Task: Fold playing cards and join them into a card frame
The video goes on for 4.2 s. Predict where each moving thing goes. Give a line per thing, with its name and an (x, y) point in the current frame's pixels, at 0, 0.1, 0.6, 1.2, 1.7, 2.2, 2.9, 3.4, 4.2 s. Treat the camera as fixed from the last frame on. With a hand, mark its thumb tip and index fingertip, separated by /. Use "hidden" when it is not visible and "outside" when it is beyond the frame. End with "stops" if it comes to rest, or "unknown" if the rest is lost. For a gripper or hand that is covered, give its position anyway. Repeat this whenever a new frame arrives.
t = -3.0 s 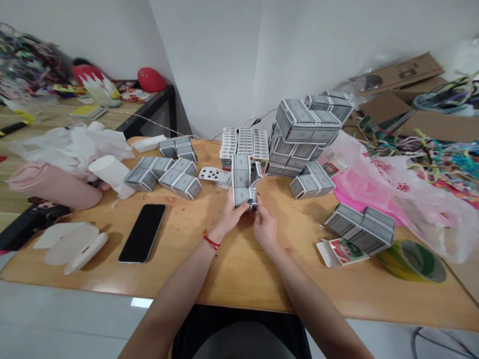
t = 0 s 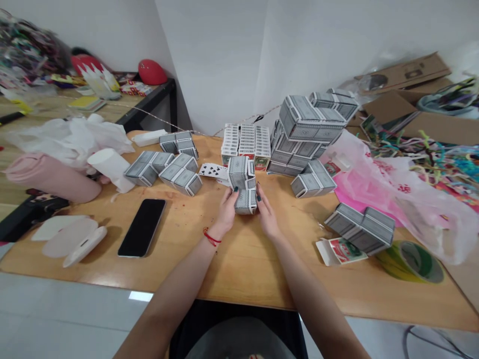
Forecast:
grey folded playing-card frame: (243, 185) (243, 185) (244, 185) (250, 205) (246, 202) stops
left hand: (239, 192)/(241, 186) (238, 191)/(241, 186) (242, 194)/(242, 186) (248, 201)/(250, 197) (243, 197)/(244, 196) (239, 196)/(240, 195) stops
right hand: (259, 200)/(257, 186) (259, 202)/(257, 187) (259, 202)/(259, 186) (257, 206)/(266, 183) (258, 203)/(261, 186) (257, 206)/(261, 193) (259, 207)/(256, 204) (260, 207)/(258, 205) (264, 206)/(271, 185)

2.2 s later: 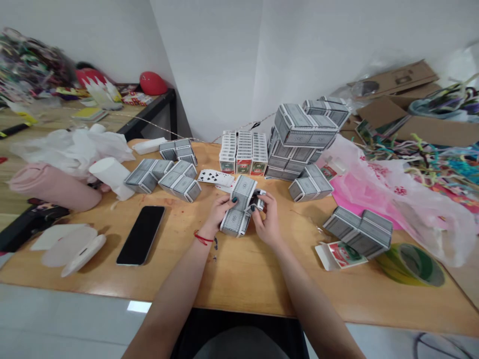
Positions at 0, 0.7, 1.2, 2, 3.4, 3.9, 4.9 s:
left hand: (238, 201)/(238, 200) (236, 201)/(237, 202) (236, 200)/(237, 202) (237, 201)/(239, 201) (240, 200)/(243, 198) (220, 188)/(232, 185) (247, 207)/(246, 199)
right hand: (255, 211)/(258, 198) (257, 212)/(254, 210) (259, 212)/(256, 210) (262, 211)/(269, 190) (254, 208)/(263, 187) (248, 211)/(244, 201) (258, 205)/(256, 195)

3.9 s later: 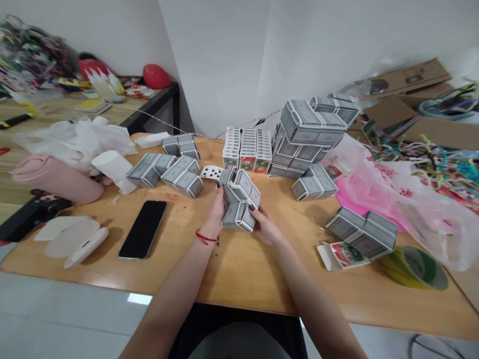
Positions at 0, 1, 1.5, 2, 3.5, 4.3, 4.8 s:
grey folded playing-card frame: (239, 199) (239, 195) (245, 197) (242, 196) (254, 195) (256, 195) (265, 190)
left hand: (223, 184)/(235, 182) (250, 204)/(249, 196) (253, 206)/(250, 195) (251, 205)/(248, 195) (258, 208)/(256, 194) stops
right hand: (251, 208)/(246, 198) (261, 203)/(259, 192) (262, 208)/(258, 199) (258, 210)/(255, 204) (264, 202)/(260, 197) (265, 201)/(261, 196) (267, 200)/(265, 194)

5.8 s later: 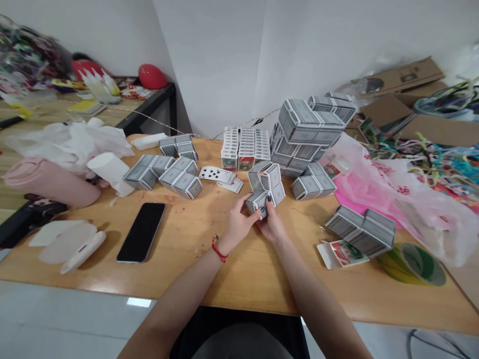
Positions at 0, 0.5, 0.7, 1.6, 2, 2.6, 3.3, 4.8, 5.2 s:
grey folded playing-card frame: (266, 188) (265, 188) (266, 188) (263, 185) (264, 192) (249, 213) stops
left hand: (260, 211)/(253, 195) (258, 211)/(259, 199) (258, 210)/(252, 193) (256, 209)/(257, 202) (255, 211)/(247, 195) (243, 199)/(243, 196) (243, 199)/(248, 200) (244, 202)/(248, 206) (247, 203)/(248, 209)
right hand: (267, 200)/(261, 196) (265, 201)/(261, 197) (264, 201)/(261, 196) (264, 201)/(262, 197) (274, 200)/(285, 185) (264, 204)/(268, 188) (267, 203)/(265, 193) stops

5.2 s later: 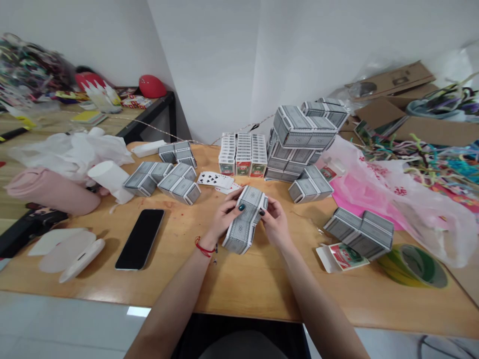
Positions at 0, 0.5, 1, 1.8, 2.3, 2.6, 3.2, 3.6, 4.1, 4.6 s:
left hand: (244, 207)/(245, 214) (244, 208)/(247, 212) (244, 208)/(247, 213) (248, 210)/(251, 217) (247, 210)/(250, 215) (246, 209)/(250, 214) (246, 209)/(248, 216) (245, 210)/(247, 216) (245, 209)/(247, 215) (231, 196)/(244, 195)
right hand: (260, 212)/(264, 199) (261, 214)/(269, 199) (262, 213)/(270, 198) (267, 208)/(272, 200) (268, 211)/(268, 205) (269, 210)/(269, 204) (265, 210)/(266, 209) (264, 209)/(267, 194) (263, 215)/(265, 194) (255, 212)/(247, 211)

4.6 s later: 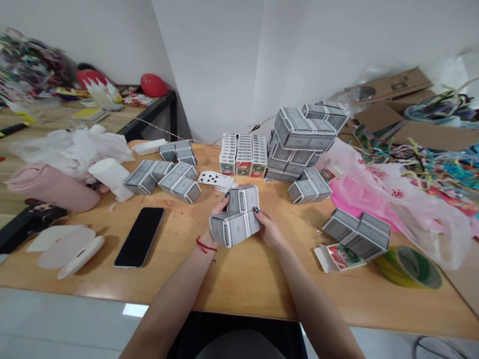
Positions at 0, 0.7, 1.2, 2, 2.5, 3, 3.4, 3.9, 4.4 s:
grey folded playing-card frame: (237, 215) (255, 202) (259, 202) stops
left hand: (231, 196)/(243, 195) (248, 210)/(240, 189) (249, 213)/(247, 193) (249, 215)/(247, 193) (243, 212)/(244, 192) (245, 214)/(246, 193) stops
right hand: (255, 212)/(247, 210) (271, 206)/(271, 199) (263, 212)/(264, 201) stops

